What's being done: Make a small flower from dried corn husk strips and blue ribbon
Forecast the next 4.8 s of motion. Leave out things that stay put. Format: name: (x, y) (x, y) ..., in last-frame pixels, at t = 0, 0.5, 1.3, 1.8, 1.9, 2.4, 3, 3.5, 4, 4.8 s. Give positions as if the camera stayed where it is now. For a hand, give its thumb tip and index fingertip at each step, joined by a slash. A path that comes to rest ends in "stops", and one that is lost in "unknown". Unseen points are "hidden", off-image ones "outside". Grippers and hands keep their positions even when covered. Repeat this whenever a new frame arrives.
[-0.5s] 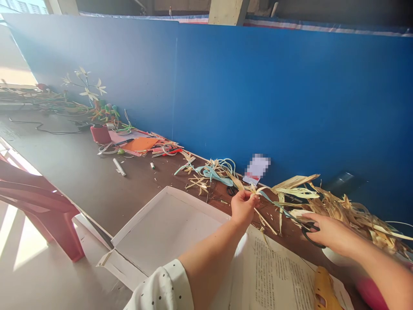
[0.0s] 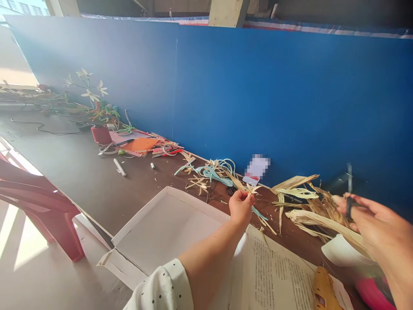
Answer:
small corn husk flower: (252, 191) (258, 194) (266, 200) (266, 199) (264, 199) stops
black-handled scissors: (324, 218) (364, 204) (281, 229) (285, 232) (284, 235) (279, 238) (282, 239) stops
left hand: (254, 193)/(251, 196) (258, 196)/(256, 198) (261, 202)/(262, 202) (260, 201)/(264, 201) (259, 199)/(263, 199) stops

